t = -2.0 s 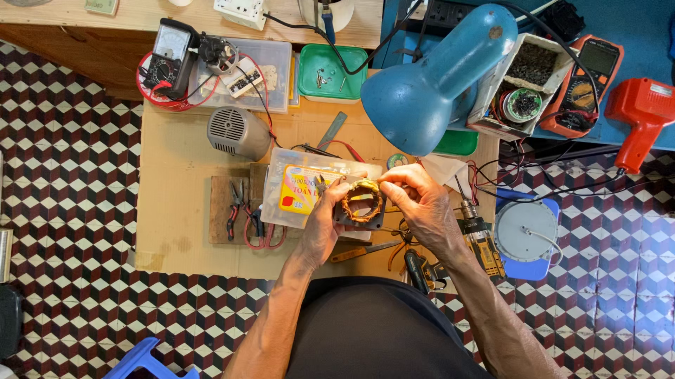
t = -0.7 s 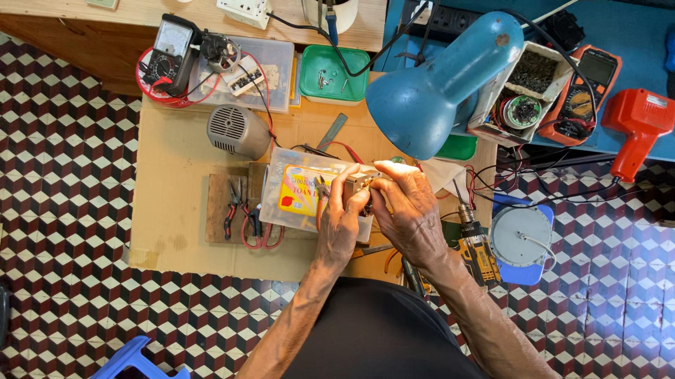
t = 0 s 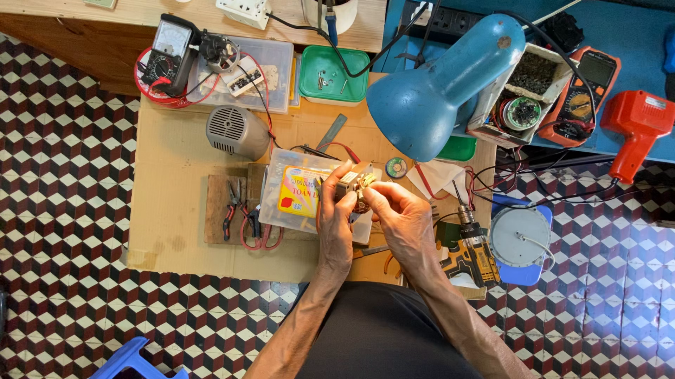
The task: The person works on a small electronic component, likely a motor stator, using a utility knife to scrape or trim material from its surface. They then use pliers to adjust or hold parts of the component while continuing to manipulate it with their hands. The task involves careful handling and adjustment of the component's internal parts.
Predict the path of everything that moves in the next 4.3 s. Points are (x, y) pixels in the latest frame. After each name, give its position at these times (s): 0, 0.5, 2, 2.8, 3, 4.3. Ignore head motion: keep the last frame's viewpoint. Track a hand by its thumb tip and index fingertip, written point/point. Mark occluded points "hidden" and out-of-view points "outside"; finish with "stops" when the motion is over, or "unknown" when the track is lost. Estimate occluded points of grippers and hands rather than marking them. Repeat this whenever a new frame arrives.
motor stator with copper windings: (354, 187) (354, 183) (355, 190) (353, 184) (353, 184) (272, 198)
left hand: (347, 194)/(348, 167) (353, 193)/(353, 169) (346, 191)/(351, 167) (353, 193)/(343, 164) (355, 195)/(344, 166) (240, 184)/(270, 180)
right hand: (368, 195)/(365, 191) (372, 188)/(362, 191) (375, 188)/(364, 190) (371, 193)/(370, 185) (371, 194)/(371, 189) (347, 210)/(353, 198)

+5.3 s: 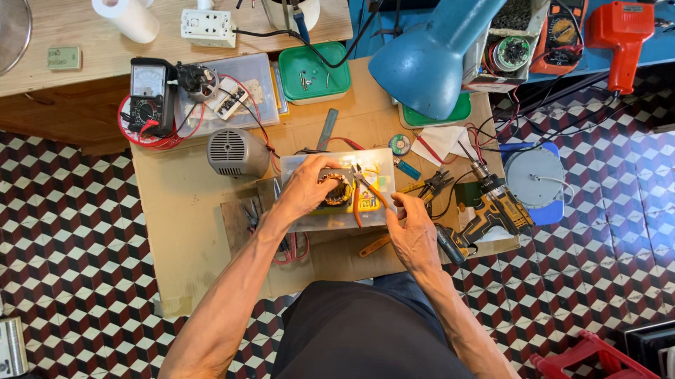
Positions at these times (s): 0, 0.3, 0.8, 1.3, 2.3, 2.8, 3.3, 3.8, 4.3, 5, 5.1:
motor stator with copper windings: (334, 187) (333, 183) (325, 178) (304, 169) stops
green and black utility knife: hidden hidden hidden hidden outside outside (338, 164) (363, 187) (376, 200) (379, 219) (380, 220)
orange-handled cutting pliers: (361, 184) (360, 183) (334, 174) stops
left hand: (334, 180)/(336, 166) (331, 177)/(335, 163) (319, 167)/(319, 164) (308, 184)/(311, 182) outside outside (332, 208)/(327, 192) (302, 175)/(299, 166) (340, 155)/(352, 148) (342, 168)/(359, 170) (340, 169)/(358, 171)
right hand: (389, 213)/(395, 196) (385, 211)/(390, 194) (446, 211)/(443, 209) (469, 161)/(456, 174) (335, 154)/(339, 133) (341, 143)/(327, 153) (345, 162)/(335, 166) (371, 185)/(355, 182) (389, 195)/(363, 194) (391, 210)/(369, 214) (390, 211)/(368, 215)

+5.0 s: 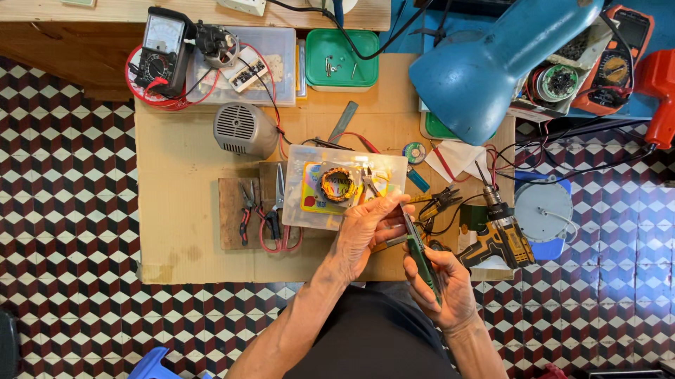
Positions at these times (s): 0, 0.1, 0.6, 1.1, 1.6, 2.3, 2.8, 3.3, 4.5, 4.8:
green and black utility knife: (419, 256) (419, 257) (400, 232) (381, 218) (377, 218) (378, 217) (379, 218) (378, 219) (379, 220) (385, 218)
left hand: (391, 198)/(408, 200) (389, 198)/(407, 200) (344, 175)/(342, 168) (350, 176)/(347, 171) stops
right hand: (434, 248)/(409, 249) (432, 249)/(407, 248) (396, 221)/(386, 206) (377, 192)/(365, 183) (369, 184)/(354, 174) (368, 185)/(353, 174) (369, 189)/(354, 174) (366, 190)/(355, 177) (366, 190)/(354, 176) (370, 185)/(355, 174)

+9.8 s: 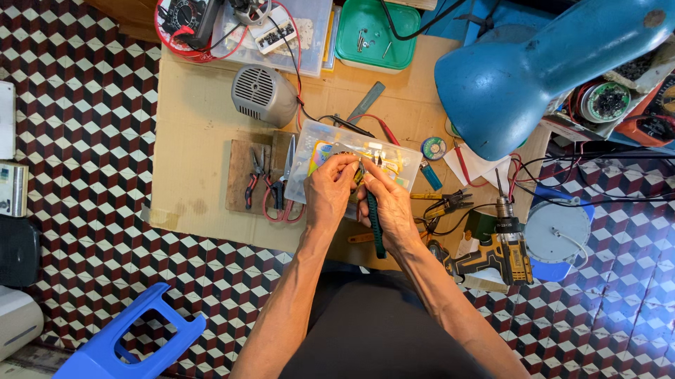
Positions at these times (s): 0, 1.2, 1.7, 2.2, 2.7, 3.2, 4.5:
green and black utility knife: (373, 213) (376, 211) (384, 209) (387, 207) (387, 208) (386, 210) (382, 214)

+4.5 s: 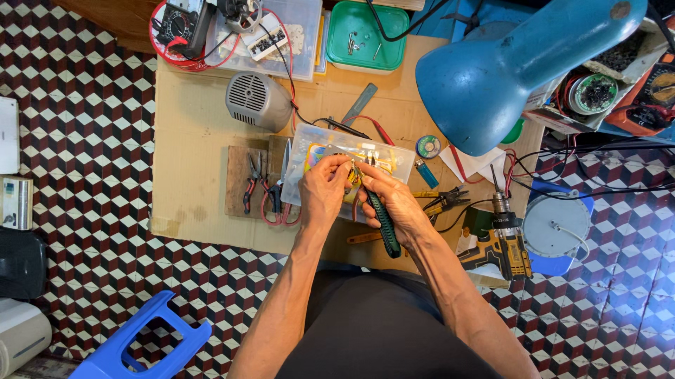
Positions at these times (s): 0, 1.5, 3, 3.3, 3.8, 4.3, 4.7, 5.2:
left hand: (348, 164)/(348, 160) (351, 187)/(347, 168) stops

